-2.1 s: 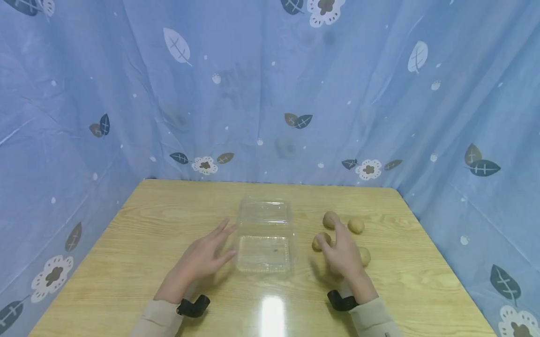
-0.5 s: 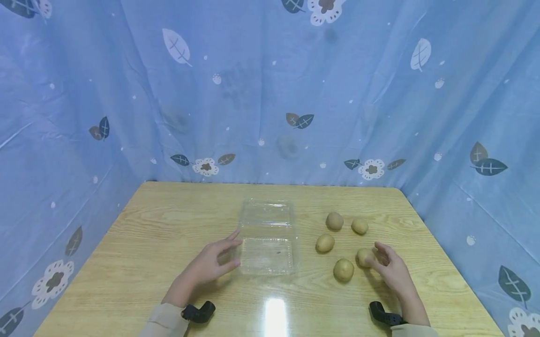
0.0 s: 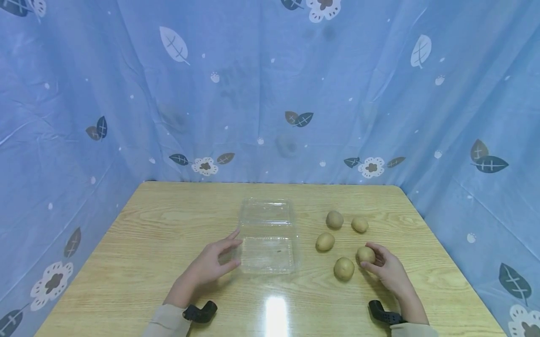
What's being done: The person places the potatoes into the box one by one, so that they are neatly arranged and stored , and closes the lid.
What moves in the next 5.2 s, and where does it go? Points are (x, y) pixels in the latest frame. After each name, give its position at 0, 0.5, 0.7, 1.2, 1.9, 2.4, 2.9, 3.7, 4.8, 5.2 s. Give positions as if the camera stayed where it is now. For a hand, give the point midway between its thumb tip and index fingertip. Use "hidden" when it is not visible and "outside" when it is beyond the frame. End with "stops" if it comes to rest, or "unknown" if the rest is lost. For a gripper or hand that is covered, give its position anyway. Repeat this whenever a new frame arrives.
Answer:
small yellow potato: (365, 256) (365, 256) (367, 253) (363, 245) (330, 237) (305, 236) (282, 232) (255, 236) (250, 242) (250, 242)
right hand: (367, 253) (366, 252) (368, 250) (366, 245) (333, 236) (306, 235) (282, 231) (252, 236) (247, 242) (247, 243)

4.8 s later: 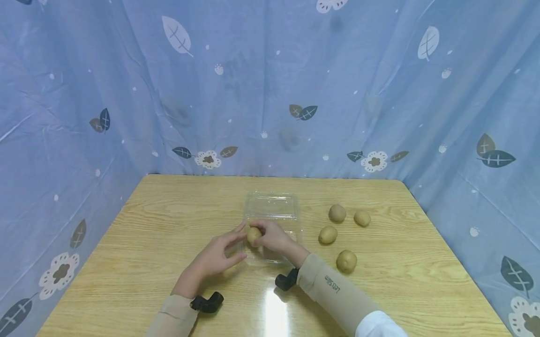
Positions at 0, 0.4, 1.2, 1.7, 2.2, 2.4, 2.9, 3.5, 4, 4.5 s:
right hand: (251, 235) (251, 236) (252, 237) (253, 237) (258, 230) (263, 227) (282, 224) (312, 231) (344, 241) (358, 250)

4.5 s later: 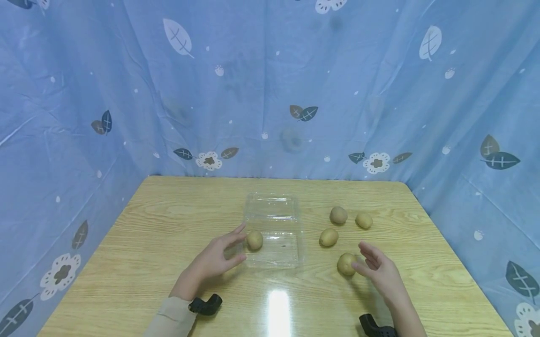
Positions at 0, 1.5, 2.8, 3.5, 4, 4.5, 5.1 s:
round yellow potato: (347, 265) (346, 263) (334, 253) (304, 243) (286, 235) (275, 231) (271, 234)
right hand: (359, 253) (349, 262) (337, 251) (305, 242) (286, 234) (275, 230) (271, 233)

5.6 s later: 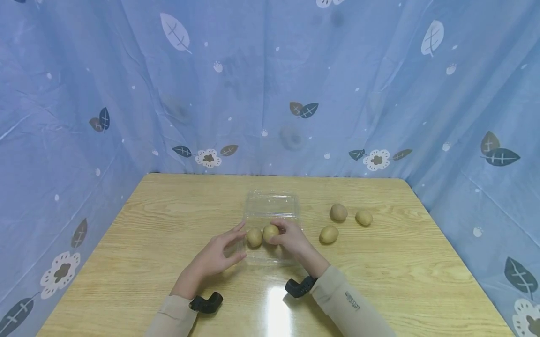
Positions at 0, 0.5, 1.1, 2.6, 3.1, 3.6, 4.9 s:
right hand: (271, 231) (271, 234) (270, 236) (290, 219) (323, 222) (336, 229) (327, 230)

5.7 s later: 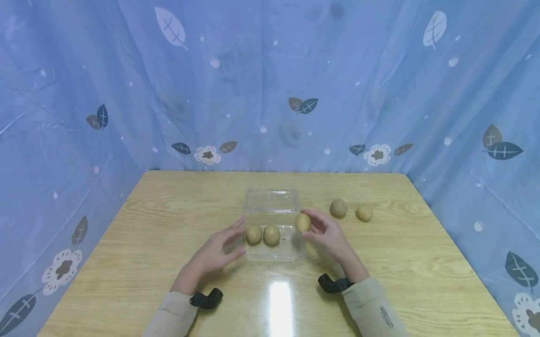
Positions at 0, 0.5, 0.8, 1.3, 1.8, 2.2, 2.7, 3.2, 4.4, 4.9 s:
oval yellow potato: (303, 223) (292, 224) (290, 225) (288, 227) (287, 228) (287, 228) (285, 228) (286, 231) stops
right hand: (304, 223) (293, 224) (290, 224) (288, 226) (286, 226) (286, 227) (285, 227) (285, 228) (307, 217) (351, 207)

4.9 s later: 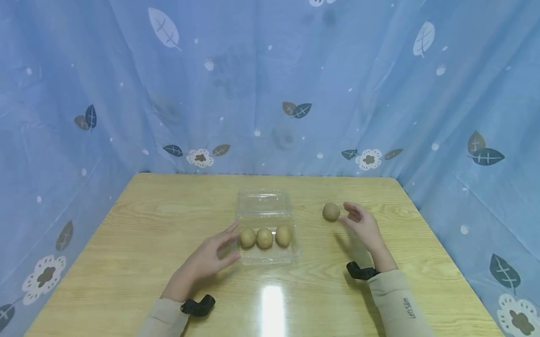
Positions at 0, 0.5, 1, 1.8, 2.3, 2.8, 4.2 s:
small yellow potato: (357, 215) (357, 215) (355, 216) (353, 212) (330, 211) (293, 224) (255, 248)
right hand: (344, 211) (361, 208) (358, 212) (355, 209) (332, 209) (294, 222) (253, 249)

